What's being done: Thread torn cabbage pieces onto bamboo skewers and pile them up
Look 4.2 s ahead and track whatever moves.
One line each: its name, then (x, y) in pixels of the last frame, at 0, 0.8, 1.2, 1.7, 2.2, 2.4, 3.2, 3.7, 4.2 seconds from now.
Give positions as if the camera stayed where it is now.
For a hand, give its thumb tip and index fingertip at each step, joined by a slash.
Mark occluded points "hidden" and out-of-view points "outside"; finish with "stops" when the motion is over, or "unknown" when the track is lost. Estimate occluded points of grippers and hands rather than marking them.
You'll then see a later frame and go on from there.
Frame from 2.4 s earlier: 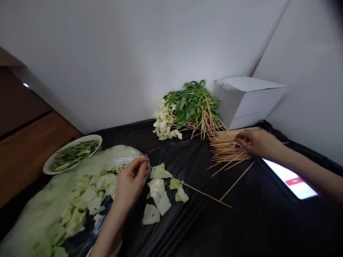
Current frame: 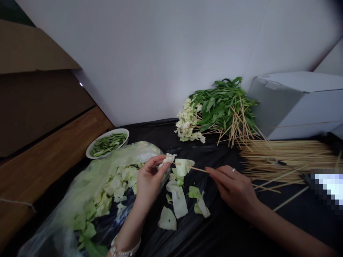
pale torn cabbage piece: (169, 159) (166, 159) (168, 163) (172, 164) (173, 163) (174, 163) (175, 165) (172, 161) (175, 163)
left hand: (170, 163)/(167, 158) (161, 161)/(161, 151) (165, 161)/(168, 160) (169, 163)/(171, 164) (171, 164)/(173, 165) (172, 165)/(174, 165) (174, 167)/(176, 167) (175, 167)/(169, 155) (175, 167)/(174, 157)
right hand: (215, 176)/(205, 170) (214, 177)/(205, 172) (214, 178)/(205, 172) (217, 176)/(206, 171) (215, 179)/(206, 175) (216, 178)/(208, 175) (213, 181)/(206, 180) (213, 176)/(208, 177) (213, 178)/(206, 175)

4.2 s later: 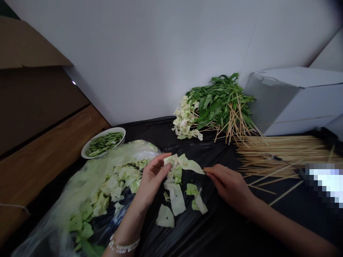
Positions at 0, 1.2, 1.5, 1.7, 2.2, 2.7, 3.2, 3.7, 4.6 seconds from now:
bamboo skewer with a cabbage leaf: (204, 171) (204, 172) (204, 172) (204, 172) (204, 172) (208, 168) (209, 164) (209, 166) (206, 170)
pale torn cabbage piece: (171, 161) (171, 160) (173, 161) (175, 163) (177, 164) (181, 161) (183, 156) (183, 157) (181, 164)
long white cabbage piece: (178, 201) (178, 201) (178, 201) (178, 201) (178, 201) (178, 201) (178, 201) (180, 199) (167, 161)
small white cabbage piece: (169, 184) (169, 184) (169, 184) (169, 184) (169, 184) (169, 184) (169, 184) (173, 185) (170, 173)
left hand: (172, 165)/(171, 155) (172, 166)/(167, 158) (172, 165)/(169, 160) (174, 166)/(174, 161) (177, 169)/(177, 163) (177, 167)/(175, 165) (174, 174)/(175, 176) (179, 191)/(178, 183) (163, 158)/(159, 159)
right hand: (210, 175)/(203, 172) (210, 175)/(203, 172) (209, 175)/(203, 173) (211, 176)/(203, 174) (213, 177)/(203, 173) (211, 173)/(205, 172) (214, 169)/(208, 167) (213, 169)/(208, 168) (210, 174)/(205, 172)

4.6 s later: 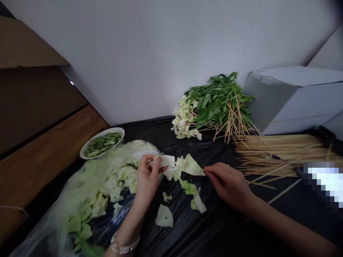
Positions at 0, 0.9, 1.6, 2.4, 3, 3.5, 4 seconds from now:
bamboo skewer with a cabbage leaf: (205, 170) (205, 169) (205, 169) (207, 166) (198, 166) (211, 128) hidden
pale torn cabbage piece: (180, 164) (180, 162) (182, 163) (182, 159) (159, 161) (169, 108) hidden
long white cabbage piece: (165, 161) (171, 162) (173, 165) (159, 161) (165, 185) (168, 186) (178, 194)
left hand: (161, 158)/(157, 159) (174, 166)/(172, 159) (178, 168)/(177, 161) (156, 158)/(157, 157) (170, 164)/(170, 169) (172, 163)/(172, 157) (188, 175)/(189, 174)
right hand: (209, 174)/(204, 172) (209, 173)/(202, 170) (211, 173)/(203, 171) (211, 170)/(205, 167) (214, 172)/(202, 164) (233, 142)/(227, 142) unknown

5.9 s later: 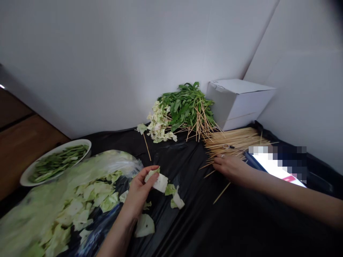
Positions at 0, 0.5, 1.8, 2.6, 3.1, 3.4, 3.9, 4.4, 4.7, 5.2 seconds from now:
long white cabbage piece: (158, 181) (152, 172) (153, 169) (163, 186) (160, 184) (149, 170) (167, 175) (152, 168) (147, 167) (151, 167)
thin bamboo skewer: (213, 172) (178, 165) (183, 165) (186, 179) (184, 176) (184, 173) (183, 172) (186, 166) (189, 172) (191, 173)
left hand: (160, 173)/(158, 167) (151, 171)/(148, 170) (154, 171)/(152, 168) (167, 188)/(167, 187) (160, 180)/(158, 178) (151, 169)/(147, 169) (164, 176)/(164, 174) (153, 171)/(148, 168) (148, 170)/(141, 168) (152, 171)/(147, 171)
right hand: (220, 168)/(217, 171) (176, 167)/(166, 160) (174, 169)/(168, 162) (169, 186)/(171, 194) (166, 181)/(166, 187) (169, 177)/(165, 178) (169, 175)/(170, 175) (174, 168)/(171, 168) (175, 173)/(168, 171) (179, 172)/(169, 171)

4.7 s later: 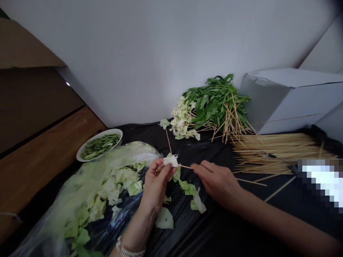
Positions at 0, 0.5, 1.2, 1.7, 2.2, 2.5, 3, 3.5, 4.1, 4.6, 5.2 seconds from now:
long white cabbage piece: (170, 161) (174, 163) (178, 164) (179, 165) (186, 169) (181, 164) (185, 155) (185, 155) (183, 159) (179, 168) (181, 167)
thin bamboo skewer: (215, 175) (218, 176) (217, 182) (217, 184) (216, 185) (210, 179) (209, 167) (209, 168) (208, 170) (206, 180) (206, 180)
small white cabbage piece: hidden hidden hidden hidden hidden hidden (169, 170) (166, 170) (167, 170) (165, 162) (168, 161)
left hand: (172, 165)/(165, 162) (176, 167)/(170, 165) (178, 170)/(176, 166) (180, 171)/(177, 168) (185, 176)/(185, 171) (178, 169)/(173, 160) (168, 171)/(173, 166) (166, 173)/(168, 164) (168, 169)/(168, 169) (169, 163)/(165, 160) (171, 164)/(169, 158)
right hand: (198, 172)/(191, 169) (203, 173)/(192, 170) (203, 179)/(193, 178) (201, 179)/(194, 181) (196, 177)/(191, 183) (195, 173)/(190, 176) (199, 164)/(195, 166) (199, 165)/(194, 167) (198, 168)/(193, 171) (195, 177)/(191, 182) (197, 177)/(192, 182)

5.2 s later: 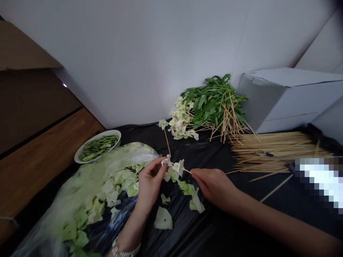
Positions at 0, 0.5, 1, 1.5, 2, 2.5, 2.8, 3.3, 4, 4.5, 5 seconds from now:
long white cabbage piece: (179, 168) (181, 166) (181, 167) (185, 157) (183, 157) (180, 167) (181, 166) (185, 155) (183, 158) (180, 167) (181, 168)
thin bamboo skewer: (205, 180) (206, 179) (206, 180) (207, 170) (207, 170) (204, 180) (205, 179) (208, 170) (206, 171) (205, 179) (205, 179)
small white cabbage piece: (167, 161) (172, 164) (173, 164) (180, 155) (179, 156) (174, 166) (176, 165) (180, 153) (178, 157) (175, 167) (175, 167)
light green cabbage piece: (174, 174) (174, 174) (174, 174) (174, 174) (174, 173) (166, 163) (167, 162) (175, 171) (170, 169) (166, 167) (168, 165)
left hand: (169, 165)/(167, 159) (173, 167)/(171, 161) (173, 167)/(173, 162) (170, 170)/(172, 162) (169, 171)/(172, 169) (169, 165)/(166, 163) (169, 165)/(167, 161) (171, 168)/(171, 168) (166, 169)/(169, 167) (166, 163)/(166, 158) (168, 164)/(167, 161)
right hand: (195, 177)/(190, 182) (195, 177)/(190, 182) (194, 175)/(193, 184) (197, 166)/(193, 168) (197, 168)/(192, 170) (193, 176)/(189, 180) (194, 175)/(189, 178) (197, 166)/(193, 167) (196, 168)/(191, 169) (193, 176)/(189, 179) (193, 176)/(190, 180)

